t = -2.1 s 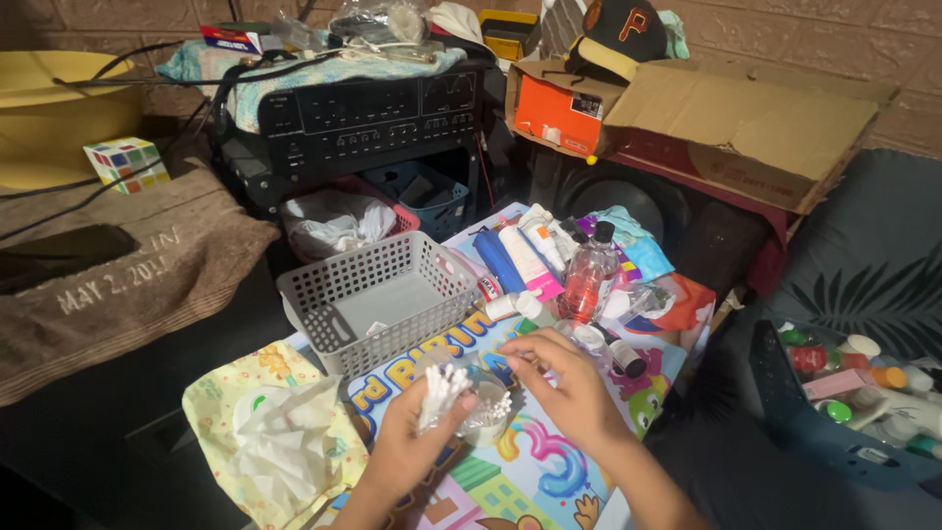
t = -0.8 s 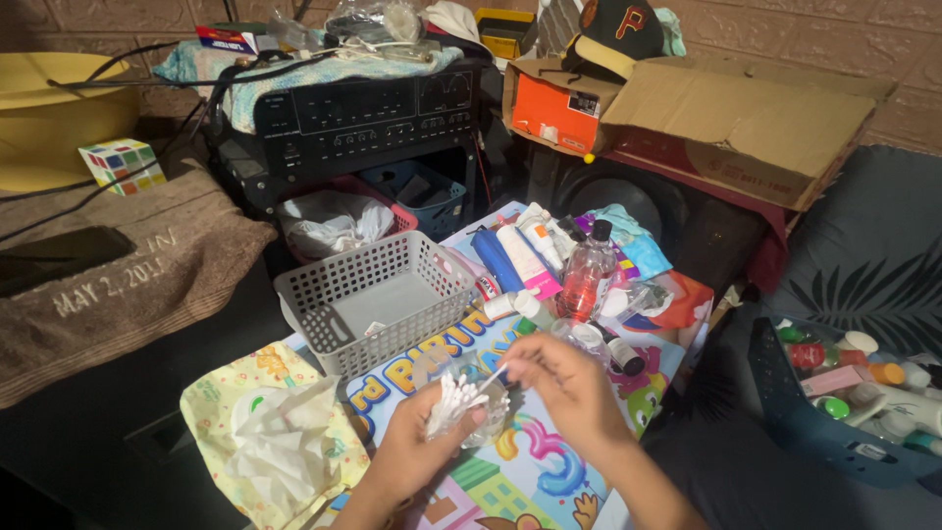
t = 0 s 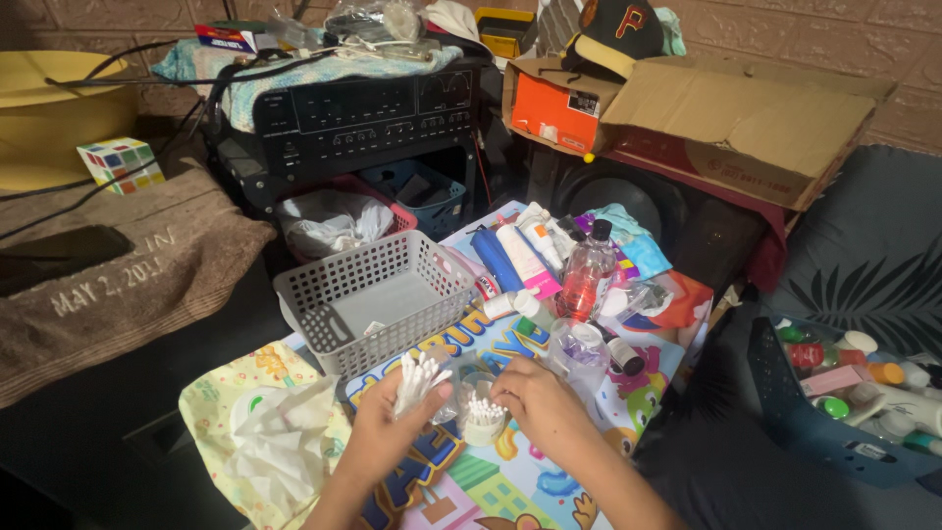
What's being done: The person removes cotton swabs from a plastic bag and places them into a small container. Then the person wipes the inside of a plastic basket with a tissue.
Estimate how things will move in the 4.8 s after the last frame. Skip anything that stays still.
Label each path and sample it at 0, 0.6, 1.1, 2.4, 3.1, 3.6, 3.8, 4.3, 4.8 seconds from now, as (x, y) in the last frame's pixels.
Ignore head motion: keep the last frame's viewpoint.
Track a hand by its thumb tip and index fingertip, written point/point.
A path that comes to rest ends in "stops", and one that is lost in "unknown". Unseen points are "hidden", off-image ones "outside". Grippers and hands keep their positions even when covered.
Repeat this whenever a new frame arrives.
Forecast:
clear plastic bag of cotton swabs: (418, 386) (445, 396) (448, 406) (452, 402) (427, 387) (436, 394) (439, 396) (443, 396) (426, 388)
white cotton swab: hidden hidden hidden (471, 401) (509, 354) hidden hidden hidden hidden
left hand: (444, 393)/(444, 375) (470, 411)/(470, 397) (478, 417)/(478, 396) (479, 415)/(483, 394) (454, 386)/(450, 366) (462, 398)/(462, 390) (466, 402)/(467, 393) (469, 407)/(473, 393) (450, 392)/(449, 383)
right hand: (502, 397)/(500, 396) (485, 389)/(484, 372) (473, 406)/(472, 397) (489, 401)/(487, 391) (548, 346)/(546, 337) (490, 396)/(490, 393) (490, 392)/(491, 386) (478, 387)/(480, 374) (543, 339)/(537, 334)

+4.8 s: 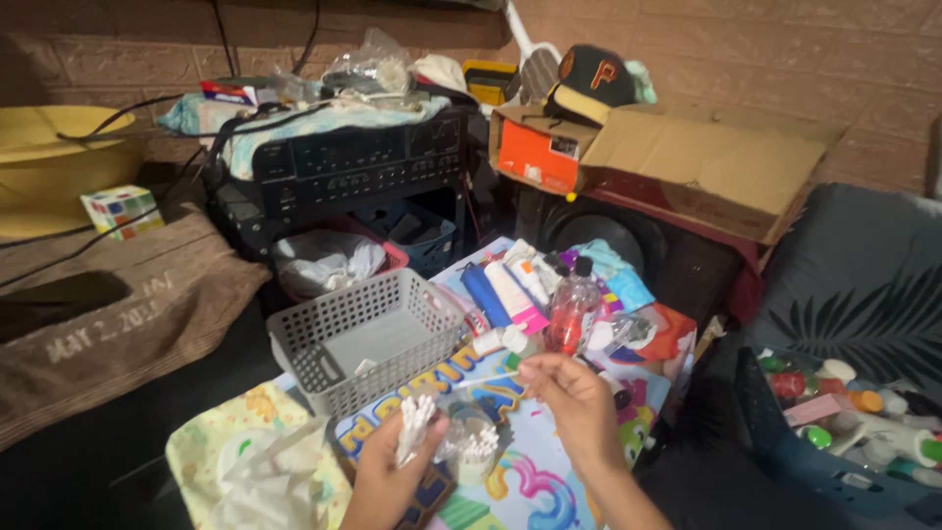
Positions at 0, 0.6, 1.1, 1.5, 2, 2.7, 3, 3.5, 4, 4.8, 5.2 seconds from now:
clear plastic bag of cotton swabs: (417, 427) (406, 419) (398, 418) (414, 426) (436, 439) (433, 438) (383, 414) (392, 418) (434, 438) (440, 445) (444, 444)
white cotton swab: (487, 380) (509, 361) (483, 420) hidden hidden hidden hidden hidden hidden hidden hidden
left hand: (440, 430)/(439, 420) (433, 422)/(432, 415) (428, 418)/(424, 412) (441, 428)/(438, 420) (464, 449)/(462, 434) (458, 446)/(458, 433) (414, 418)/(412, 412) (423, 424)/(420, 414) (461, 451)/(462, 438) (468, 455)/(467, 440) (470, 457)/(471, 437)
right hand: (529, 375)/(524, 370) (553, 359)/(545, 346) (501, 411)/(499, 401) (481, 432)/(483, 430) (483, 412)/(476, 395) (529, 370)/(520, 370) (524, 377)/(522, 377) (479, 430)/(486, 425) (472, 430)/(468, 408) (529, 380)/(525, 385) (494, 431)/(485, 406)

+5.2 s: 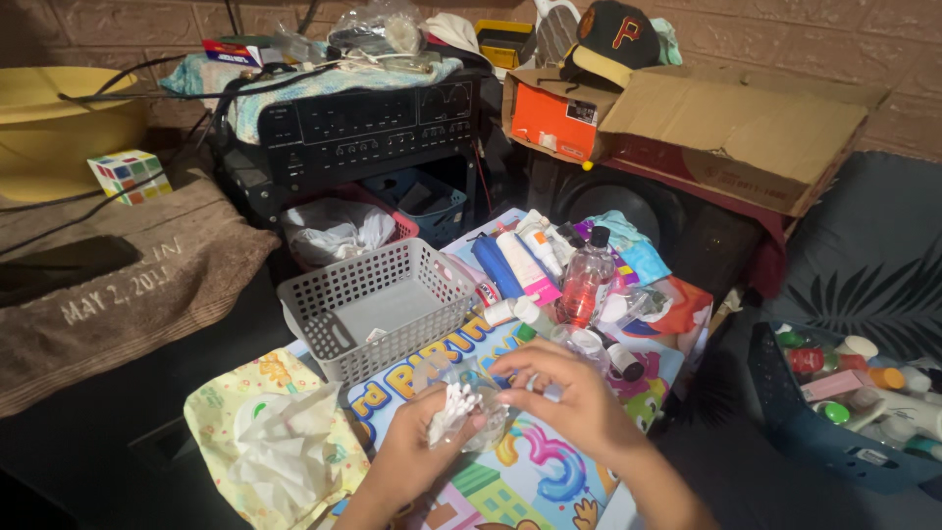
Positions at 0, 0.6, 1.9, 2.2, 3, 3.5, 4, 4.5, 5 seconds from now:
clear plastic bag of cotton swabs: (455, 411) (449, 404) (448, 407) (441, 400) (427, 393) (444, 402) (448, 409) (415, 391) (435, 401)
white cotton swab: hidden hidden (467, 397) (484, 378) hidden hidden hidden hidden hidden
left hand: (481, 425)/(482, 405) (474, 417)/(477, 400) (475, 417)/(477, 403) (468, 413)/(469, 402) (455, 403)/(450, 393) (472, 414)/(468, 406) (472, 421)/(473, 410) (444, 398)/(441, 386) (462, 410)/(459, 401)
right hand: (507, 400)/(498, 375) (544, 352)/(540, 345) (484, 399)/(483, 387) (515, 366)/(514, 357) (494, 401)/(497, 395) (497, 382)/(490, 366) (507, 368)/(507, 363) (495, 388)/(499, 381) (504, 380)/(501, 367)

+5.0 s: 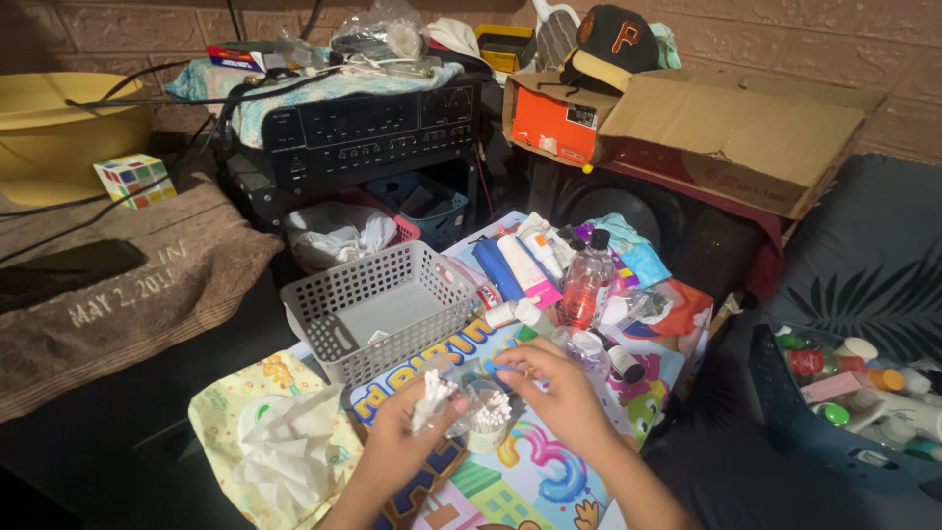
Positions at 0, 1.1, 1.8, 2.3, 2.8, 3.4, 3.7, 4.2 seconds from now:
clear plastic bag of cotton swabs: (434, 400) (442, 402) (425, 392) (457, 413) (446, 403) (430, 396) (438, 400) (447, 408)
left hand: (462, 409)/(458, 400) (468, 411)/(473, 400) (450, 399)/(448, 380) (482, 421)/(484, 409) (471, 414)/(473, 402) (456, 400)/(454, 393) (463, 405)/(463, 400) (473, 417)/(477, 405)
right hand: (503, 379)/(500, 366) (533, 354)/(532, 347) (499, 393)/(498, 390) (484, 396)/(477, 384) (539, 351)/(531, 344) (499, 390)/(497, 389) (496, 390)/(493, 385) (475, 405)/(475, 390)

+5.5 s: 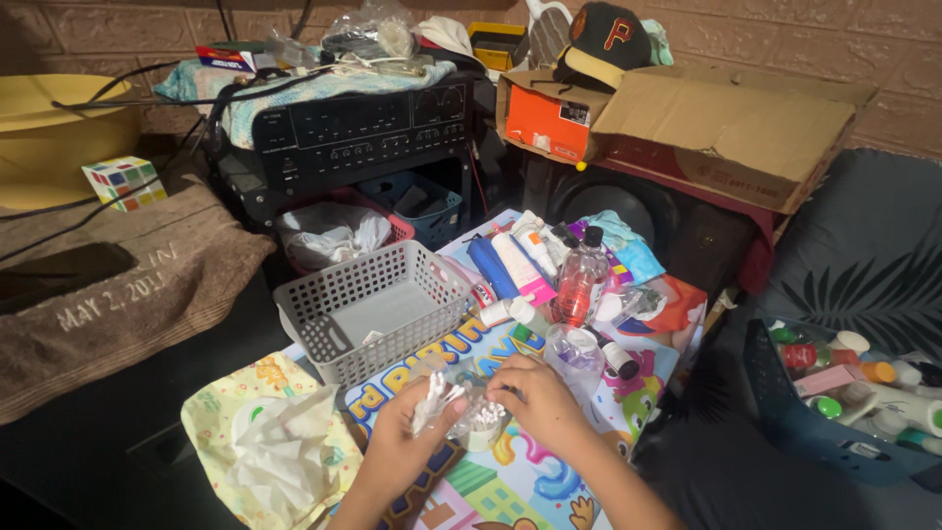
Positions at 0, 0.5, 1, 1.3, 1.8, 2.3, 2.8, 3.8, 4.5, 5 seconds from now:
clear plastic bag of cotton swabs: (436, 402) (443, 408) (438, 402) (427, 400) (441, 400) (449, 400) (410, 384) (446, 405) (428, 397) (427, 399)
white cotton swab: hidden (458, 402) (491, 368) (495, 381) hidden hidden hidden hidden hidden hidden
white cotton swab: hidden hidden hidden hidden hidden (471, 390) (507, 360) hidden hidden hidden
white cotton swab: hidden hidden hidden hidden hidden hidden hidden hidden (512, 350) (481, 395)
left hand: (461, 407)/(461, 401) (470, 415)/(473, 410) (467, 405)/(468, 398) (454, 403)/(452, 398) (471, 405)/(470, 397) (481, 404)/(480, 398) (440, 389)/(437, 387) (476, 416)/(480, 395) (453, 399)/(453, 390) (453, 399)/(451, 393)
right hand: (492, 396)/(494, 393) (473, 404)/(471, 390) (527, 351)/(526, 346) (512, 369)/(517, 362) (495, 398)/(495, 394) (484, 394)/(482, 385) (537, 349)/(535, 338) (472, 404)/(472, 383) (541, 338)/(540, 330) (489, 386)/(491, 380)

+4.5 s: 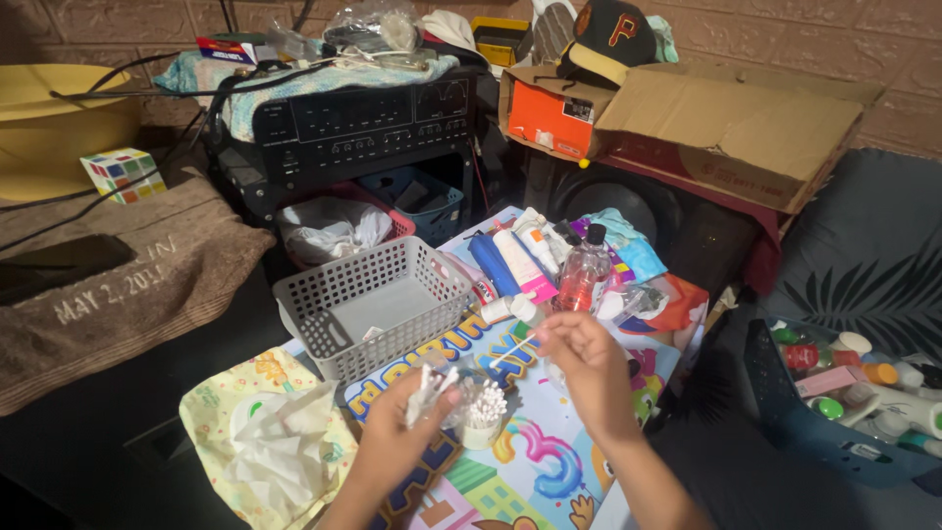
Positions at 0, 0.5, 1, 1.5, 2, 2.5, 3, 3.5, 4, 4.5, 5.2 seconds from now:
clear plastic bag of cotton swabs: (428, 395) (427, 397) (442, 402) (445, 409) (430, 398) (433, 402) (441, 403) (442, 408) (423, 397) (428, 400) (445, 420)
white cotton swab: (514, 349) (482, 393) hidden hidden hidden hidden hidden hidden hidden hidden hidden
white cotton swab: hidden hidden hidden (461, 394) (511, 347) hidden hidden hidden hidden hidden hidden
white cotton swab: hidden hidden hidden hidden hidden hidden hidden (466, 386) (484, 374) hidden hidden
left hand: (454, 397)/(454, 388) (454, 397)/(452, 391) (469, 406)/(470, 400) (475, 412)/(466, 403) (457, 395)/(452, 395) (461, 401)/(456, 398) (468, 407)/(462, 400) (472, 410)/(466, 406) (452, 393)/(444, 386) (456, 400)/(450, 395) (474, 424)/(474, 398)
right hand: (543, 336)/(542, 329) (490, 385)/(492, 379) (495, 375)/(493, 362) (475, 393)/(474, 380) (545, 339)/(544, 334) (489, 389)/(488, 384) (493, 374)/(488, 365) (485, 372)/(481, 367) (498, 365)/(501, 358) (480, 393)/(480, 385) (470, 404)/(461, 395)

